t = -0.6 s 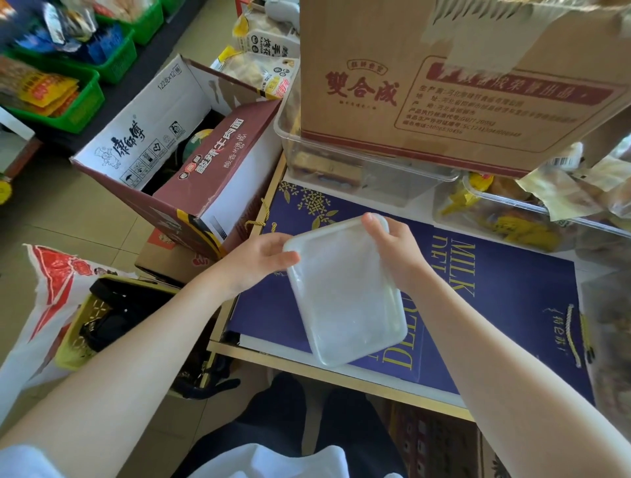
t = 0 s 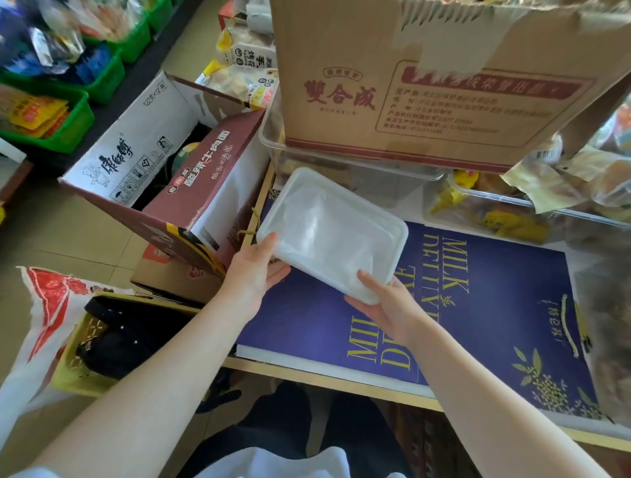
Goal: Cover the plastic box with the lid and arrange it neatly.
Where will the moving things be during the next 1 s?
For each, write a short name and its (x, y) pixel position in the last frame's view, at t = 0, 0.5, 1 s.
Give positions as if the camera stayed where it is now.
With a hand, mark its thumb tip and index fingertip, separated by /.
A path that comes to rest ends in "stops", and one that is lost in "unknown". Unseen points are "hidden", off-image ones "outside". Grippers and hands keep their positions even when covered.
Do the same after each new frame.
translucent rectangular plastic box with lid: (332, 234) (328, 233) (322, 218)
left hand: (280, 235)/(284, 236) (282, 249)/(287, 247) (266, 229)/(268, 222)
right hand: (353, 274)/(354, 259) (356, 268)/(368, 244) (363, 252)/(370, 239)

